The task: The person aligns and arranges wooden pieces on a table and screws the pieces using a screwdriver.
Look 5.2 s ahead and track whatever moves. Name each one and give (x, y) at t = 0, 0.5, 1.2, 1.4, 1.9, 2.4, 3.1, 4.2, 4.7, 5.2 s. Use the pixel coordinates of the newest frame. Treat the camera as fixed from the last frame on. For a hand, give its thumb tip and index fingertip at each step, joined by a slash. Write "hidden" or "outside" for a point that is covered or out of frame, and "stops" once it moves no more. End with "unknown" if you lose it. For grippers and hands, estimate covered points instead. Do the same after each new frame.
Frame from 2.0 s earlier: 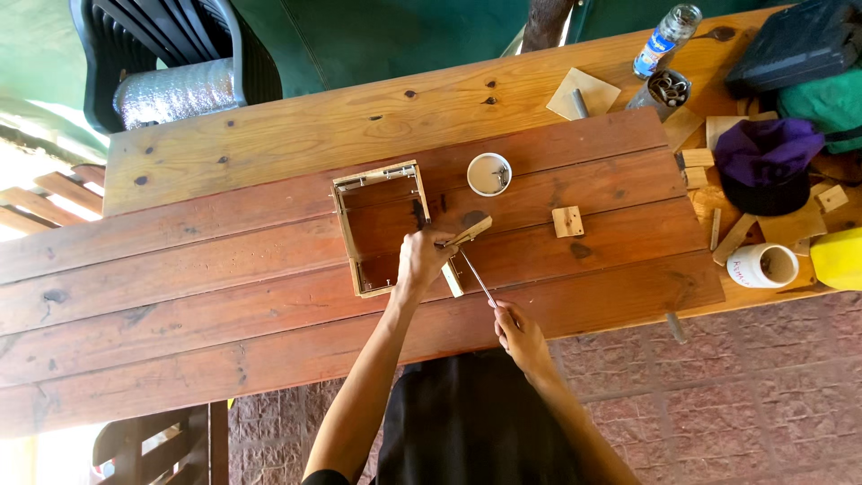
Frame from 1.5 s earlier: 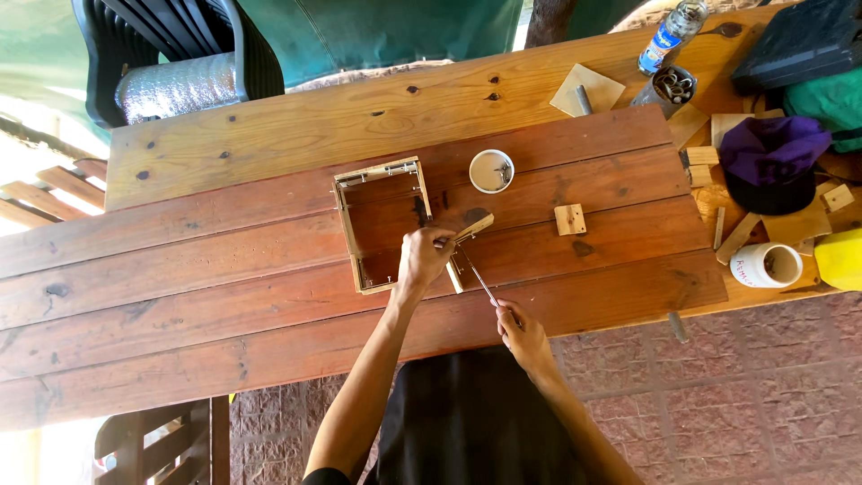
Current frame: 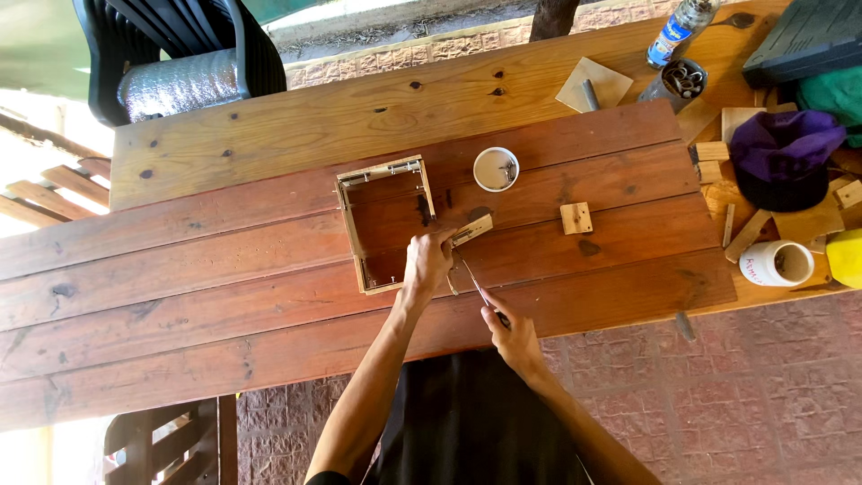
right hand: (485, 312)/(481, 293) (485, 313)/(483, 288) (482, 312)/(476, 293) (495, 311)/(492, 293) (502, 309)/(496, 288) (500, 311)/(502, 290) (502, 306)/(497, 288) (509, 306)/(503, 300) stops

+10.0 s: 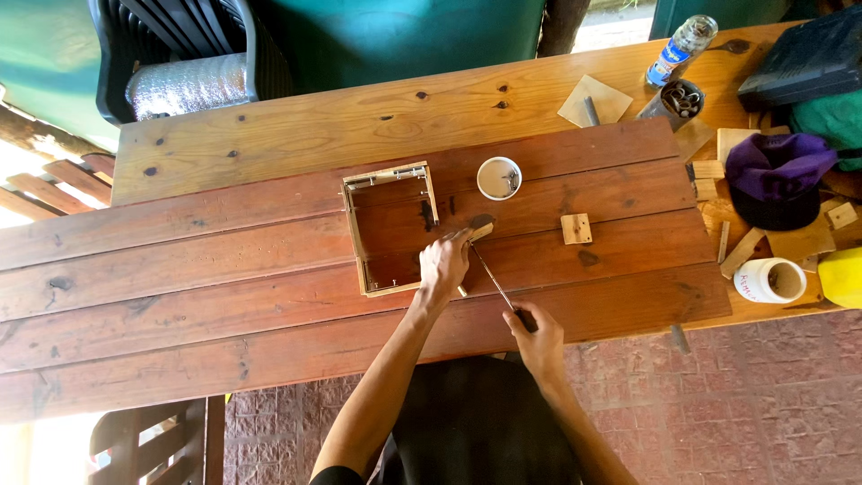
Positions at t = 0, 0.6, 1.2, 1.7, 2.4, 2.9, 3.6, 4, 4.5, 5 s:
right hand: (506, 315)/(513, 304) (505, 311)/(494, 306) (510, 309)/(504, 303) (505, 303)/(503, 306) (507, 304)/(499, 305) (512, 307)/(499, 310) (492, 321)/(502, 304) (500, 314)/(495, 314) stops

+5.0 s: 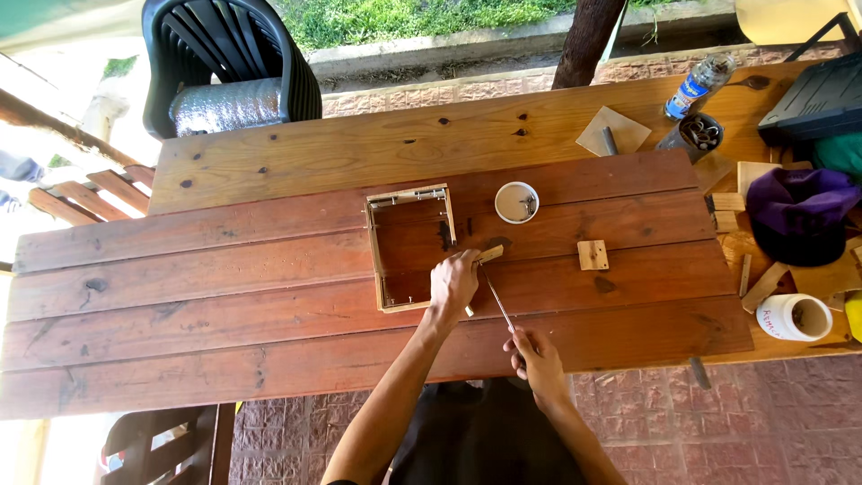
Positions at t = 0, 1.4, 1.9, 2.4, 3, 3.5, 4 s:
screwdriver with black and green handle: (510, 327) (507, 330) (508, 333) (507, 335) (505, 332) (553, 313) (534, 266)
L-shaped wooden corner piece: (485, 256) (484, 260) (485, 262) (481, 262) (482, 261) (460, 270) (460, 270)
left hand: (468, 264)/(478, 255) (473, 269)/(480, 259) (474, 268)/(481, 259) (470, 269)/(478, 260) (471, 270)/(479, 260) (439, 269)/(442, 254) (452, 309)/(447, 303)
right hand: (518, 334)/(511, 339) (516, 332)/(500, 333) (521, 333)/(504, 333) (516, 334)/(502, 336) (513, 332)/(495, 332) (550, 328)/(556, 313) (521, 278)/(522, 257)

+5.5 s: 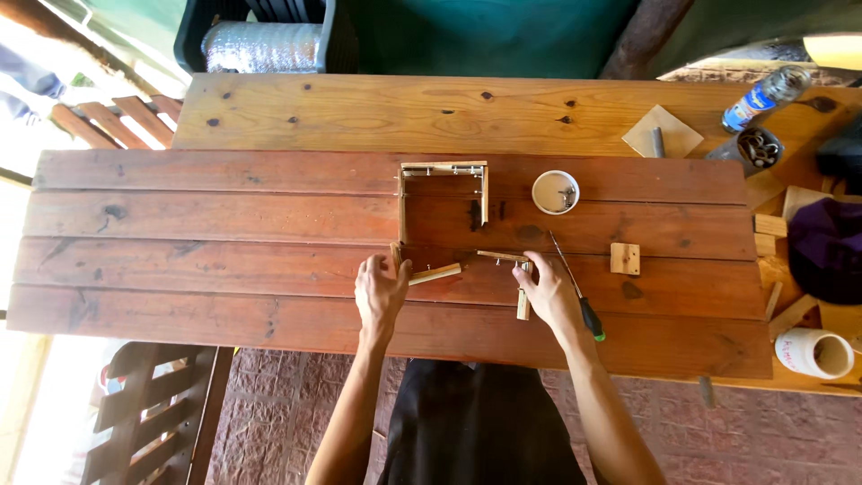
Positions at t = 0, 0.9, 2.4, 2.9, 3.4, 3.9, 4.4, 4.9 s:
L-shaped wooden corner piece: (516, 259) (504, 264) (495, 256) (498, 263) (493, 260) (485, 255) (488, 266) (489, 267)
left hand: (406, 262)/(385, 259) (397, 265)/(391, 254) (402, 243)/(393, 236) (402, 245)/(393, 239) (403, 242)/(388, 236) (398, 242)/(388, 230) (438, 311)/(380, 258) (437, 290)/(388, 238)
right hand: (518, 267)/(530, 255) (495, 265)/(513, 272) (484, 254)/(501, 255) (481, 264)/(500, 265) (486, 249)/(503, 255) (479, 253)/(492, 249) (468, 295)/(495, 244) (453, 287)/(495, 243)

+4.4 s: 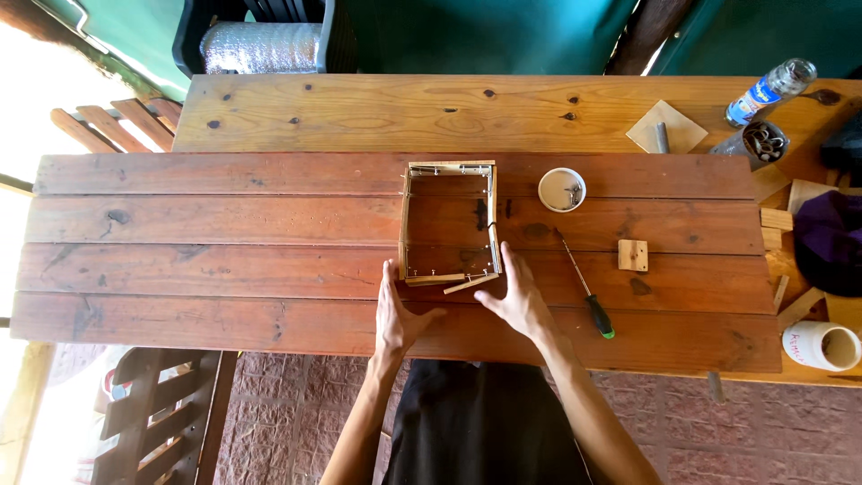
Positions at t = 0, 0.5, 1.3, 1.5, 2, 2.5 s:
left hand: (448, 312)/(388, 260) (446, 290)/(396, 239) (446, 291)/(396, 238) (439, 299)/(384, 252) (425, 313)/(397, 292) (431, 322)/(420, 337)
right hand: (478, 295)/(504, 243) (462, 287)/(503, 242) (461, 291)/(505, 242) (469, 299)/(516, 250) (493, 301)/(517, 272) (497, 305)/(501, 301)

